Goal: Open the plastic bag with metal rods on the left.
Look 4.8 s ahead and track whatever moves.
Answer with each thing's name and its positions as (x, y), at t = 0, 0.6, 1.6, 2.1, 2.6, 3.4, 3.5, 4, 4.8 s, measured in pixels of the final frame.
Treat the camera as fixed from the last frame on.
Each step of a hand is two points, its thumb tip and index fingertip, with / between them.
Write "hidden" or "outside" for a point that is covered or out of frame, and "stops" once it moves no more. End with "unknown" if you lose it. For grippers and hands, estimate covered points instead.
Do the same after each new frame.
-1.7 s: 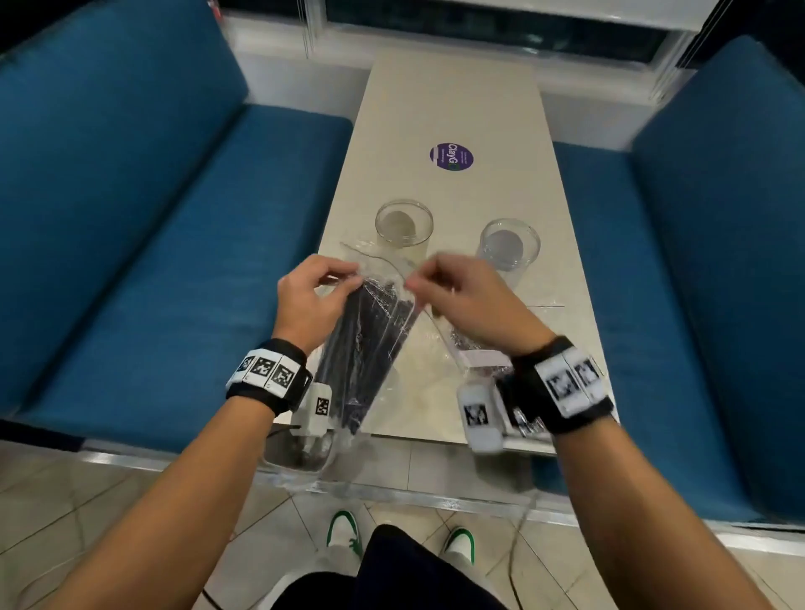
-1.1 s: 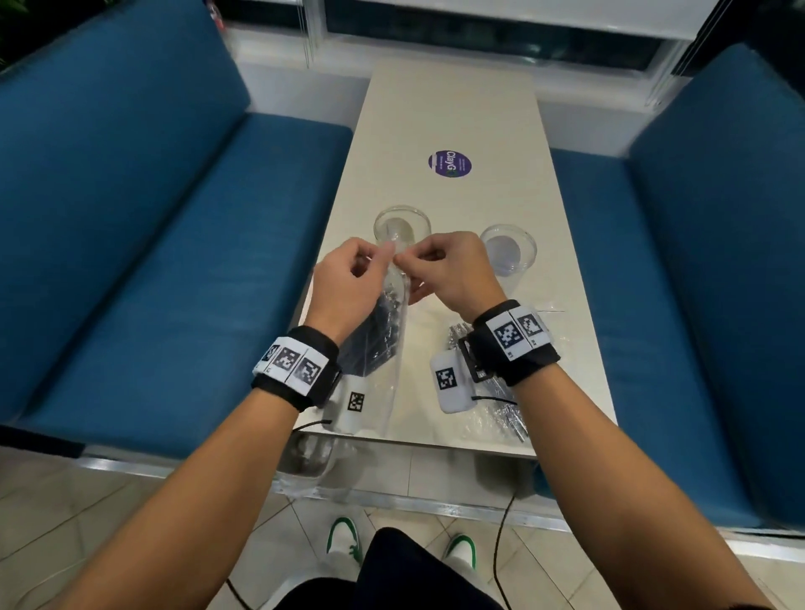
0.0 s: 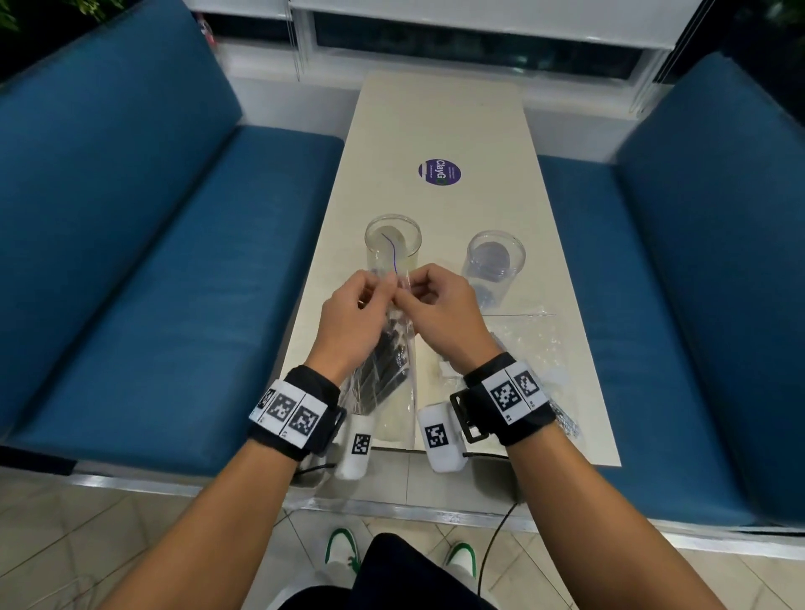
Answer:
clear zip plastic bag: (387, 340) (388, 317) (408, 304) (413, 307) (418, 313) (409, 313) (413, 314) (411, 322) (371, 291)
bunch of dark metal rods: (384, 358) (384, 336) (396, 334) (411, 323) (417, 324) (406, 312) (411, 316) (408, 323) (362, 288)
left hand: (393, 273)/(394, 300) (377, 255)/(380, 286) (357, 258)/(372, 255) (384, 264)/(398, 262) (401, 268)/(395, 240) (414, 294)/(390, 244) (424, 289)/(400, 255) (433, 287)/(416, 265) (348, 250)/(359, 253)
right hand: (393, 286)/(399, 290) (409, 300)/(413, 296) (428, 328)/(431, 280) (449, 276)/(428, 292) (452, 271)/(457, 269) (436, 277)/(444, 269) (437, 281)/(450, 271) (425, 265)/(415, 250) (426, 280)/(430, 271)

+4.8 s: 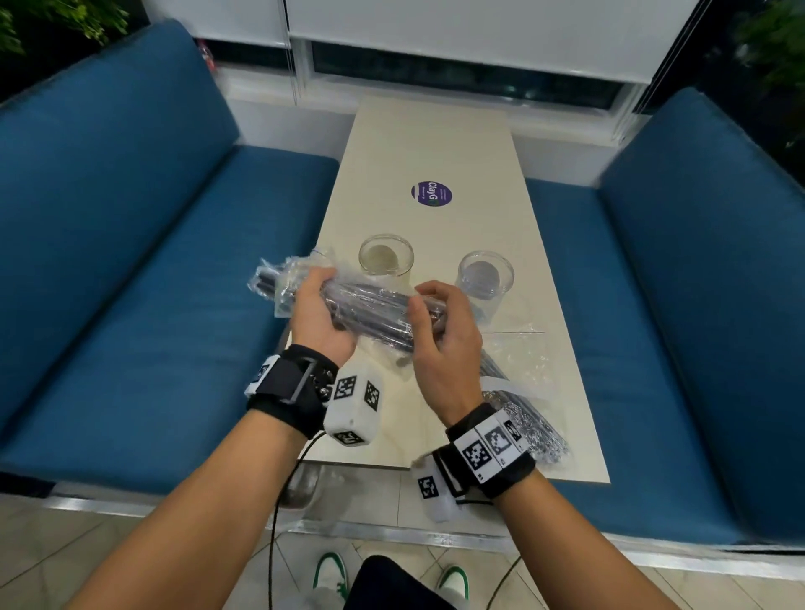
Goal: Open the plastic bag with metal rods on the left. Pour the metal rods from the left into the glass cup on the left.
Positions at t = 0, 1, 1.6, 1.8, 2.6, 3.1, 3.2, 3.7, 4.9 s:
clear zip plastic bag: (365, 308) (444, 163) (434, 194) (419, 183) (388, 153) (458, 94) (469, 97) (414, 196) (378, 362)
bunch of dark metal rods: (356, 306) (432, 192) (412, 224) (413, 222) (394, 248) (395, 257) stops
clear zip plastic bag with white stripe: (513, 392) (513, 392) (513, 392) (513, 392) (513, 392) (513, 392) (513, 392) (513, 392) (485, 386)
bunch of dark metal rods: (518, 409) (518, 409) (518, 409) (518, 409) (518, 409) (518, 409) (518, 409) (518, 409) (476, 393)
left hand: (343, 269)/(353, 271) (341, 275)/(376, 300) (406, 284)/(365, 251) (412, 284)/(375, 248) (414, 287)/(378, 253) (396, 275)/(359, 236) (369, 256)/(353, 222) (399, 241)/(407, 220) (389, 360)/(384, 339)
right hand: (418, 298)/(422, 289) (474, 139)/(483, 134) (430, 166)/(436, 163) (420, 164)/(429, 159) (414, 133)/(398, 100) (504, 4)/outside (522, 1)/outside (460, 199)/(455, 189) (473, 352)/(466, 333)

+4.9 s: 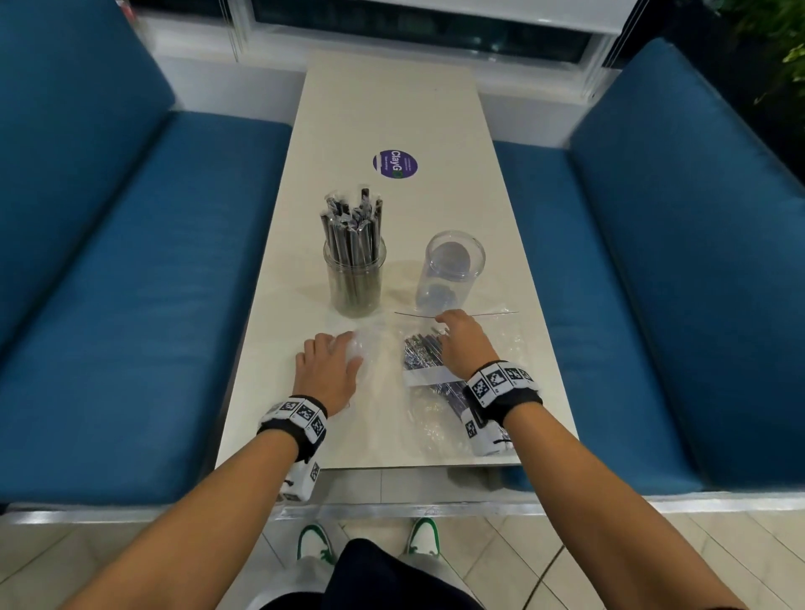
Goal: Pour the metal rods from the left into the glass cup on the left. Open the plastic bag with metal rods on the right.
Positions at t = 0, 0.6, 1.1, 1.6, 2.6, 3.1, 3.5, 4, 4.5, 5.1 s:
clear zip plastic bag: (340, 371) (350, 348) (345, 379) (318, 374) stops
clear zip plastic bag with white stripe: (459, 380) (467, 403) (470, 364) (465, 373) (463, 345) (463, 347) (458, 338) (464, 328) (469, 313) (473, 309)
bunch of dark metal rods: (450, 384) (468, 418) (467, 380) (464, 389) (462, 365) (453, 371) (442, 364) (450, 347) (451, 327) (478, 316)
left hand: (357, 355)/(350, 332) (370, 328)/(343, 302) (394, 344)/(381, 351) (397, 314)/(394, 315) (430, 261)/(439, 269) (459, 279)/(456, 288) (432, 272)/(443, 279) (432, 271)/(442, 278) (424, 269)/(431, 267) (432, 278)/(435, 272)
right hand: (445, 340)/(437, 320) (458, 340)/(461, 341) (464, 295)/(477, 293) (462, 280)/(478, 305) (475, 265)/(477, 291) (470, 279)/(471, 293) (475, 278)/(480, 302) (453, 293)/(480, 276) (476, 314)/(487, 263) (447, 313)/(475, 269)

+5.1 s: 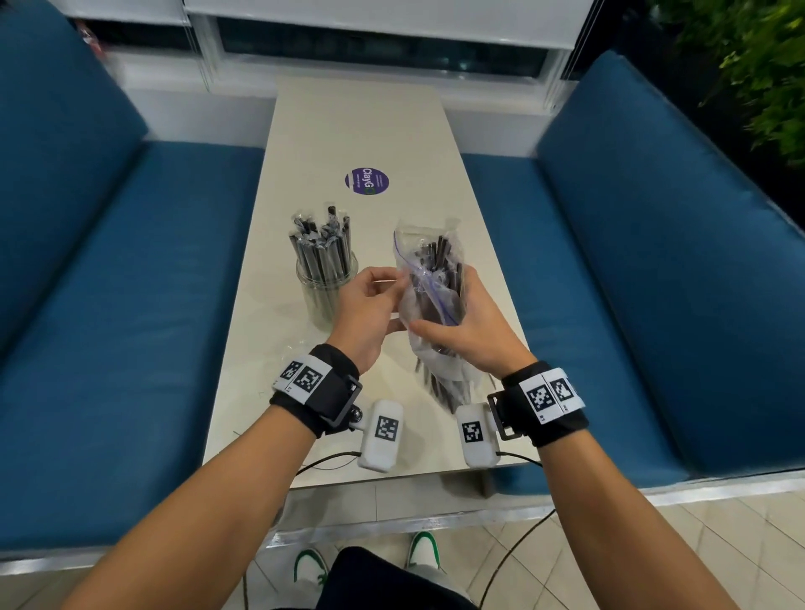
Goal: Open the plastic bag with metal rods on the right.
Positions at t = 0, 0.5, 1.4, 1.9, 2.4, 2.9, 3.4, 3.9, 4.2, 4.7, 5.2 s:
clear zip plastic bag with white stripe: (435, 314) (435, 319) (435, 330) (427, 334) (419, 269) (461, 242) (507, 236) (511, 187) (485, 203) (476, 204) (455, 207)
bunch of dark metal rods: (440, 321) (440, 322) (437, 308) (428, 309) (396, 246) (430, 235) (472, 237) (507, 214) (481, 228) (478, 227) (458, 219)
left hand: (399, 288)/(401, 281) (406, 265)/(411, 278) (414, 279)/(426, 281) (449, 272)/(446, 279) (413, 212)/(397, 222) (422, 190)/(415, 198) (474, 207)/(477, 206) (416, 219)/(458, 262) (436, 295)/(379, 258) (443, 282)/(394, 240) (441, 285)/(394, 242)
right hand: (413, 320)/(439, 276) (421, 313)/(441, 270) (417, 288)/(453, 254) (407, 298)/(422, 283) (464, 273)/(465, 255) (536, 253)/(542, 251) (585, 217)/(580, 217) (568, 169)/(581, 189) (532, 177)/(548, 193) (518, 176)/(535, 187) (481, 157)/(496, 163)

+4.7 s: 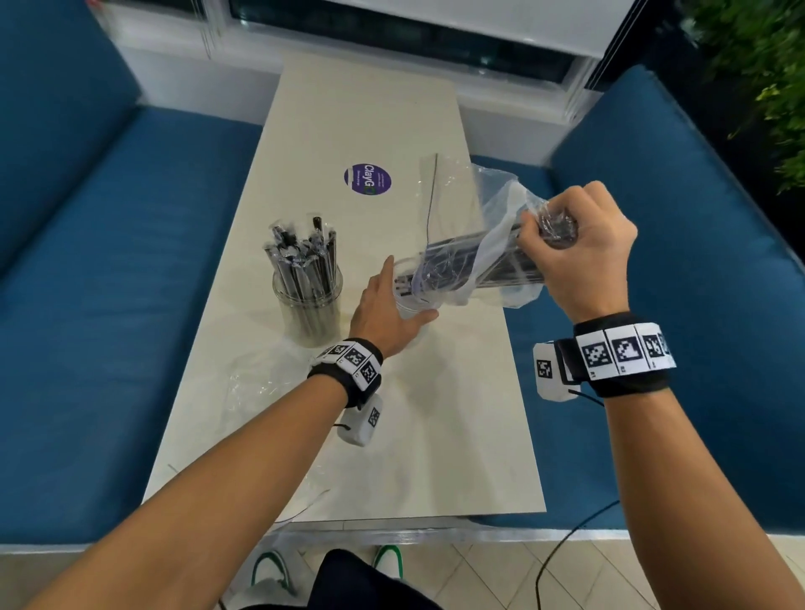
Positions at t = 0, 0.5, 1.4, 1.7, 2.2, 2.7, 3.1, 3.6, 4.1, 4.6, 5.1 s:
clear zip plastic bag with white stripe: (481, 239) (456, 236) (445, 238) (439, 242) (440, 223) (427, 213) (417, 234) (414, 243) (422, 231) (431, 223) (515, 188)
bunch of dark metal rods: (481, 258) (459, 244) (451, 248) (442, 250) (442, 241) (424, 264) (422, 274) (418, 282) stops
left hand: (435, 311)/(387, 257) (432, 314)/(386, 259) (429, 311)/(395, 259) (431, 313)/(395, 266) (435, 316)/(397, 270) (439, 314)/(393, 267) (439, 317)/(395, 270) (438, 318)/(392, 270) (437, 319)/(394, 271) (438, 319)/(398, 274) (440, 318)/(384, 271)
right hand: (532, 214)/(551, 229) (493, 185)/(509, 194) (474, 193)/(488, 199) (441, 199)/(461, 195) (446, 199)/(468, 153) (438, 231)/(478, 140) (441, 221)/(456, 176) (460, 222)/(454, 221) (467, 206)/(476, 190) (480, 218)/(504, 147) (586, 161)/(591, 108)

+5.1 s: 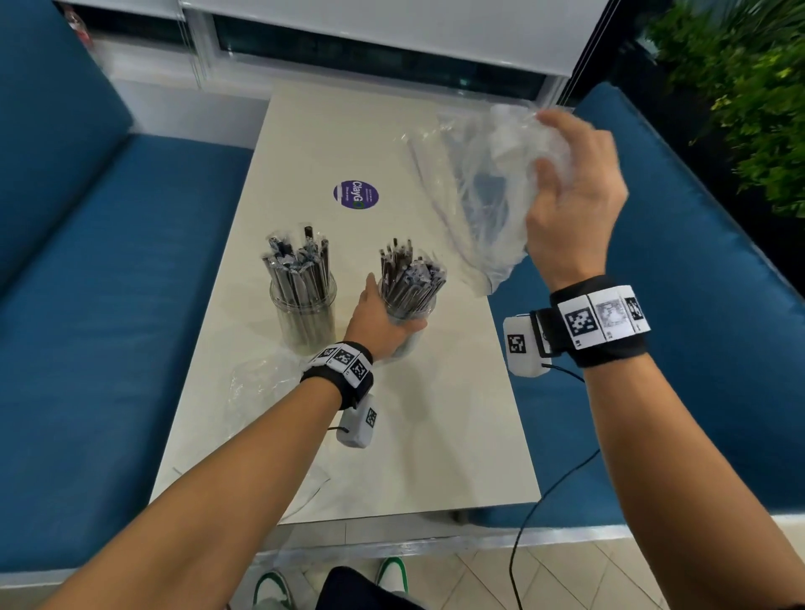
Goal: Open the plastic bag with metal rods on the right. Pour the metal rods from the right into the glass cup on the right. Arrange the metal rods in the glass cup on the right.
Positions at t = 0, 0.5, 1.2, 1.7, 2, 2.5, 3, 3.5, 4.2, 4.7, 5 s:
clear zip plastic bag with white stripe: (488, 189) (493, 329) (404, 395) (380, 409) (381, 408) (393, 417) stops
left hand: (430, 318)/(375, 277) (461, 360)/(442, 319) (397, 360)/(403, 364) (374, 368)/(375, 354) (376, 403)/(384, 393) (362, 330)/(369, 313) (426, 317)/(391, 274) (422, 317)/(384, 276) stops
right hand: (549, 164)/(550, 118) (553, 310)/(550, 288) (421, 403)/(415, 355) (409, 405)/(417, 392) (387, 405)/(388, 394) (451, 303)/(453, 285) (420, 279)/(422, 257) (391, 271)/(390, 260) (420, 250)/(419, 256) (394, 237)/(406, 209) (426, 238)/(424, 237)

